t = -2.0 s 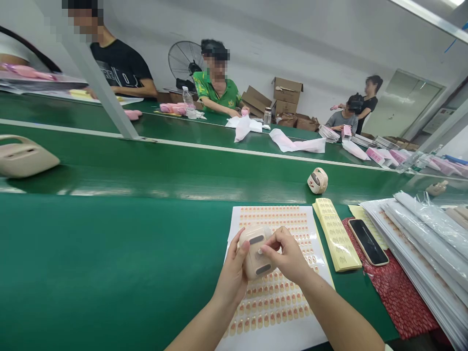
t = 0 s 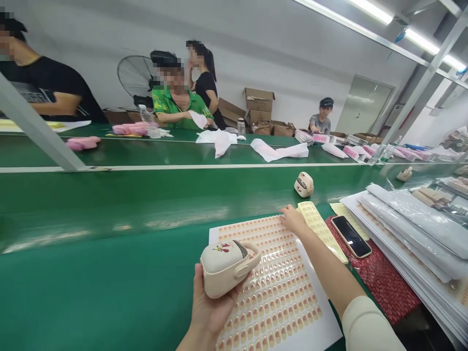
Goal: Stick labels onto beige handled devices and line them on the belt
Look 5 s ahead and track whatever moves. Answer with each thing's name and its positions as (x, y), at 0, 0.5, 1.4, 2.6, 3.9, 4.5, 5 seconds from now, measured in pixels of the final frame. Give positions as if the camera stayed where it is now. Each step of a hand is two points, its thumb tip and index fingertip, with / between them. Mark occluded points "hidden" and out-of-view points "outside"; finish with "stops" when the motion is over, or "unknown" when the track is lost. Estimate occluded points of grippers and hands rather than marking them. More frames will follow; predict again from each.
beige handled device: (227, 266) (219, 265) (216, 268) (247, 270) (246, 269) (248, 280) (260, 195)
left hand: (205, 266)/(217, 247) (195, 268)/(215, 245) (200, 271)/(220, 247) (254, 286)/(240, 254) (254, 289)/(241, 257) (261, 306)/(242, 261) (261, 284)/(263, 272)
right hand: (281, 217)/(277, 216) (242, 250)/(248, 254) (236, 258)/(238, 240) (248, 257)/(254, 259) (250, 277)/(246, 239) (253, 247)/(252, 250) (268, 193)/(271, 193)

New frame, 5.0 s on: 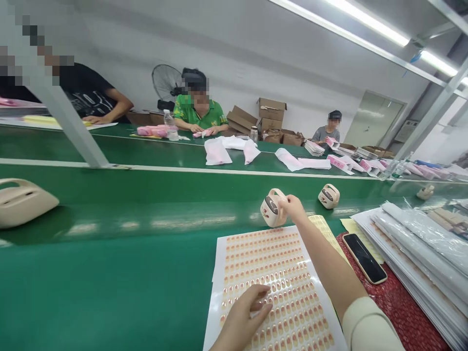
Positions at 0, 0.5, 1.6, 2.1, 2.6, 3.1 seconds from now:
beige handled device: (274, 208) (269, 196) (280, 199) stops
right hand: (279, 204)/(283, 204) (267, 198)/(270, 194) (343, 277)/(339, 279) (343, 275)/(340, 280) (343, 281)/(342, 286) (295, 278)/(294, 276)

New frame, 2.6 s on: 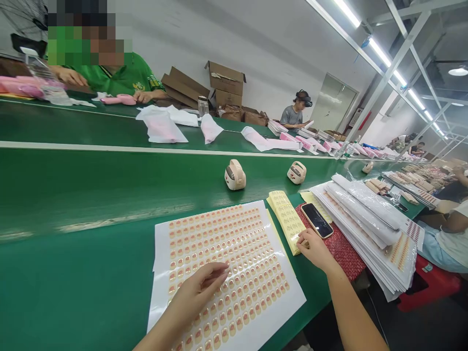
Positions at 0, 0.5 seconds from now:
right hand: (299, 243)/(298, 247) (253, 247)/(253, 247)

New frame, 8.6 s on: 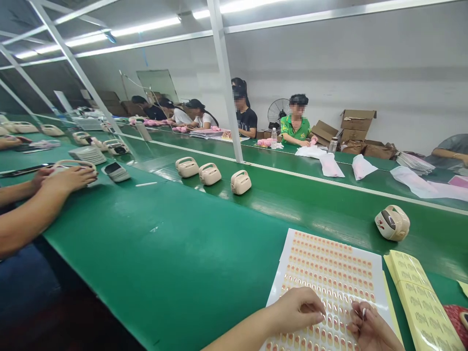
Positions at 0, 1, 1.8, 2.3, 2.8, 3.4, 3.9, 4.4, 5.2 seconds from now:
beige handled device: (241, 182) (241, 182) (241, 182) (241, 182) (256, 185) (317, 243) (359, 275) (344, 336) (316, 293)
small clear label: hidden (360, 313) (361, 313) (350, 316) (339, 319) (331, 296) hidden hidden (318, 289)
left hand: (321, 323)/(327, 318) (324, 318)/(325, 312) (314, 288)/(312, 281) (244, 185)/(244, 185) (255, 186)/(255, 188) (308, 253)/(301, 252) (328, 302)/(332, 285) unknown

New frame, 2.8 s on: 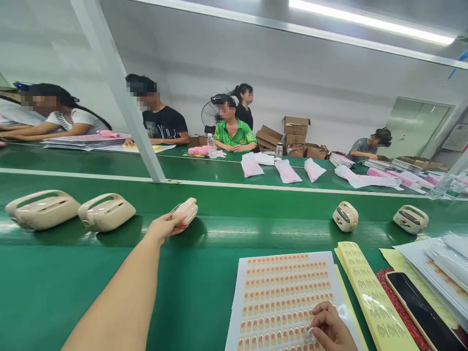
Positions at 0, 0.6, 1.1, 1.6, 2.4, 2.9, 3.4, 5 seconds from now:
beige handled device: (184, 214) (269, 284) (318, 307) hidden outside outside outside hidden
small clear label: (310, 335) (298, 322) hidden hidden (282, 333) (279, 330) (278, 329) hidden
left hand: (186, 213)/(186, 215) (266, 285)/(258, 284) (295, 339)/(297, 311) unknown
right hand: (314, 328)/(311, 331) (302, 326)/(301, 319) (306, 310)/(301, 304) (309, 315)/(304, 312) (283, 332)/(293, 330) (278, 329)/(290, 330) (278, 326)/(289, 328) (397, 320)/(400, 328)

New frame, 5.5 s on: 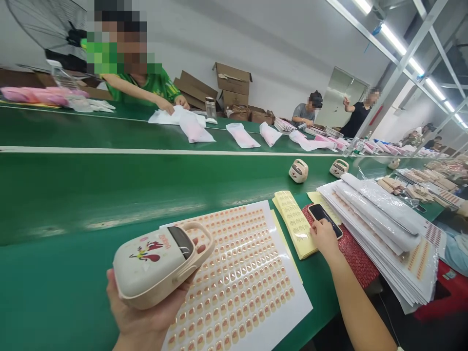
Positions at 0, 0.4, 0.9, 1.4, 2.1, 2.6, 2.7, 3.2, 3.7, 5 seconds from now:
beige handled device: (161, 262) (166, 261) (167, 259) (178, 259) (178, 260) (182, 263) (182, 262) (182, 254) (202, 255) (220, 267)
left hand: (108, 262)/(148, 239) (108, 270)/(159, 240) (111, 268)/(162, 238) (132, 268)/(167, 247) (149, 266)/(175, 239) (152, 267)/(183, 238) (154, 267)/(183, 238) (146, 265)/(160, 238) (218, 271)/(185, 239) (227, 284)/(211, 246)
right hand: (310, 228)/(309, 230) (247, 212)/(242, 203) (228, 216)/(231, 220) (195, 252)/(204, 257) (190, 261)/(195, 251) (194, 259)/(196, 239) (196, 258)/(196, 243) (242, 208)/(238, 204) (237, 210)/(239, 213) (223, 252)/(227, 258)

